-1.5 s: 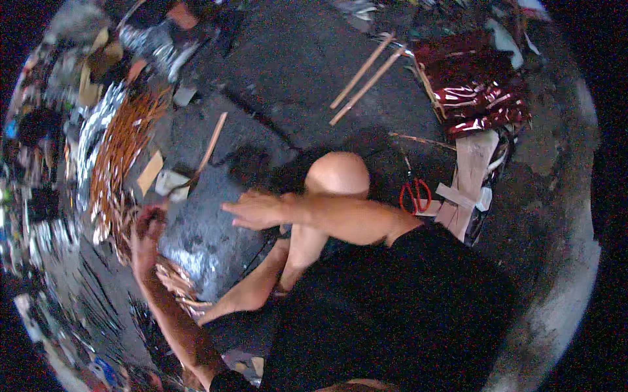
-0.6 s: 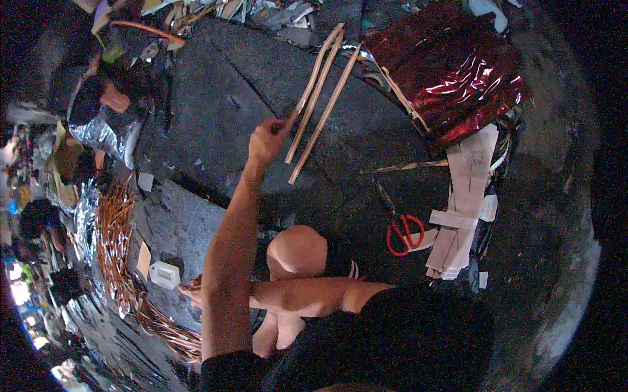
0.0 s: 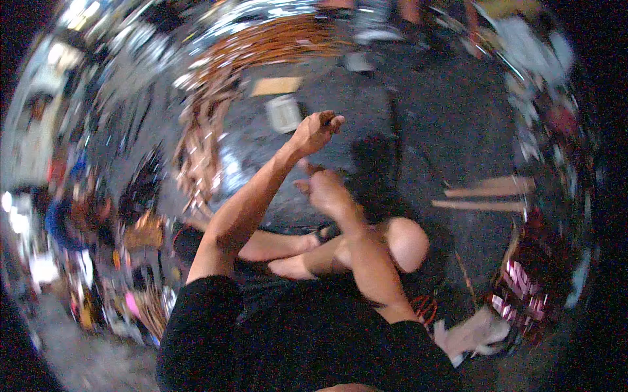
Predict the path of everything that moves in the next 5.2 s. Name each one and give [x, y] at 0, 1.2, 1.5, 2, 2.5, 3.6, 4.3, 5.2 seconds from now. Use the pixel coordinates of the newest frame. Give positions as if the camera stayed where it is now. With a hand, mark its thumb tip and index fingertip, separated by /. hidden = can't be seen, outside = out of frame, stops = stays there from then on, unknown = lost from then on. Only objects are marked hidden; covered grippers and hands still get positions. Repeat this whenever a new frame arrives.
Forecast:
tan leather strip: hidden [199, 187] [281, 155] [284, 154] [298, 151] [292, 150] [293, 153] [315, 137]
left hand: [334, 126]/[328, 126] [212, 179]/[214, 180] [260, 163]/[263, 165] [278, 164]/[283, 158] [272, 164]/[277, 157] [282, 162]/[284, 157] [243, 175]/[244, 171] [271, 144]/[281, 139]
right hand: [302, 187]/[306, 176] [236, 177]/[228, 164] [342, 138]/[342, 127] [277, 138]/[291, 117] [360, 138]/[367, 124] [307, 128]/[308, 117] [274, 186]/[272, 166] [316, 199]/[321, 174]

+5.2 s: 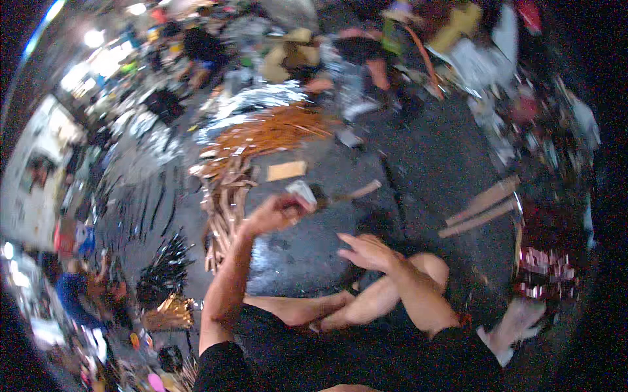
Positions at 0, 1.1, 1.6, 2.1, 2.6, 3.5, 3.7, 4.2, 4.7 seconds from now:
tan leather strip: [339, 199] [467, 176] stops
left hand: [299, 215]/[306, 210] [440, 195]/[437, 188] [259, 219]/[256, 214] [223, 232]/[219, 236] [184, 239]/[185, 240] [294, 236]/[295, 235] stops
right hand: [342, 254]/[341, 234] [323, 231]/[322, 219] [328, 248]/[328, 229] [345, 244]/[348, 226] [259, 245]/[254, 228] [357, 198]/[359, 185] [303, 217]/[308, 195] [309, 201]/[319, 198] [362, 217]/[360, 201]

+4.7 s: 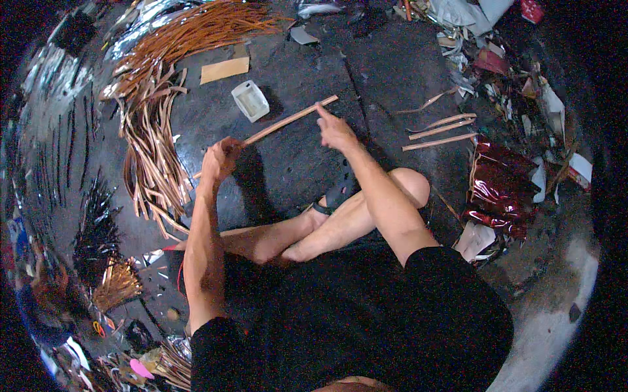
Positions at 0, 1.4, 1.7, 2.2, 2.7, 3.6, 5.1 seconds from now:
tan leather strip: [270, 129] [273, 127] [257, 136] [279, 126] [430, 108] [431, 101] [428, 103]
left hand: [236, 148]/[237, 146] [243, 148]/[242, 142] [203, 174]/[200, 178] [230, 157]/[223, 152] [373, 48]/[369, 49] [406, 115]/[401, 109] [111, 167]/[110, 172]
right hand: [320, 122]/[318, 104] [296, 136]/[293, 117] [241, 174]/[232, 153] [244, 187]/[242, 174] [276, 168]/[276, 140] [282, 141]/[283, 125] [298, 156]/[296, 137]

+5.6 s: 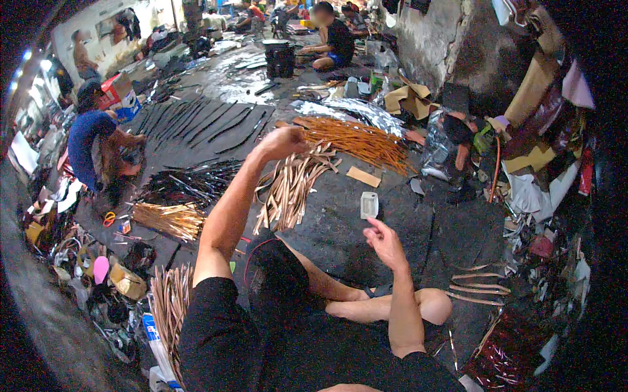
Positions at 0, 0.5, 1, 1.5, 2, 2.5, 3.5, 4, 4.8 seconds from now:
tan leather strip: [295, 198] [350, 217] [348, 221] [368, 224] [361, 232] [375, 228] [371, 230] [363, 228] [374, 236]
left hand: [303, 148]/[299, 145] [328, 208]/[332, 208] [343, 224]/[342, 225] [335, 219]/[334, 219] [348, 228]/[351, 227] [347, 225]/[354, 222] [341, 223]/[343, 223] [339, 225]/[340, 224] [359, 233]/[358, 230]
right hand: [367, 232]/[370, 220] [370, 227]/[367, 213] [364, 220]/[356, 216] [409, 229]/[408, 223] [361, 213]/[373, 203] [415, 220]/[417, 216] [400, 247]/[407, 237] [350, 231]/[354, 221] [375, 245]/[383, 235]

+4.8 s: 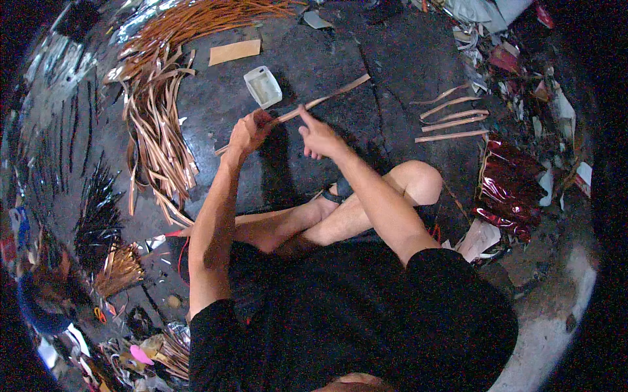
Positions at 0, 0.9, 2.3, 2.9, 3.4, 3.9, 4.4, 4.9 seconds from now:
tan leather strip: [292, 115] [307, 104] [437, 82] stops
small white plastic glue container: [262, 86] [262, 86] [262, 86] [258, 78] [262, 65] stops
left hand: [271, 126]/[268, 121] [236, 140]/[230, 135] [376, 76]/[373, 66] [275, 86]/[235, 75] [165, 119]/[140, 122] [144, 137]/[138, 141] [120, 132]/[126, 131] [186, 147]/[192, 142]
right hand: [301, 130]/[303, 107] [285, 164]/[279, 144] [287, 147]/[286, 133] [301, 136]/[301, 111] [310, 136]/[310, 112] [317, 136]/[316, 113] [312, 137]/[311, 115] [204, 129]/[188, 104]

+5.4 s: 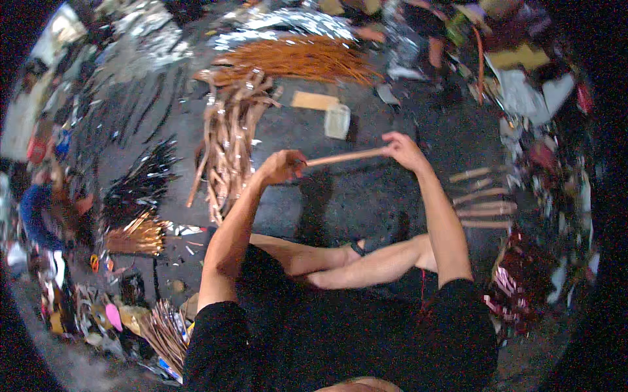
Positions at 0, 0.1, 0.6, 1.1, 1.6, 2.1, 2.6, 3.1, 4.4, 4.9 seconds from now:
tan leather strip: [336, 159] [344, 161] [332, 168] [329, 167] [326, 171] [325, 166] [329, 160] [314, 165] [528, 141] [481, 161]
left hand: [299, 169]/[304, 168] [311, 170]/[314, 167] [314, 173]/[318, 168] [305, 170]/[308, 174] [297, 175]/[299, 179] [313, 172]/[314, 172] [307, 168]/[306, 163] [261, 166]/[262, 160] [534, 119]/[531, 122] [448, 157]/[438, 153]
right hand: [382, 152]/[384, 139] [384, 151]/[390, 137] [321, 135]/[337, 121] [391, 157]/[392, 144] [355, 179]/[353, 162] [337, 146]/[342, 136] [338, 171]/[340, 153] [287, 206]/[281, 187] [336, 173]/[344, 159] [332, 176]/[335, 165]

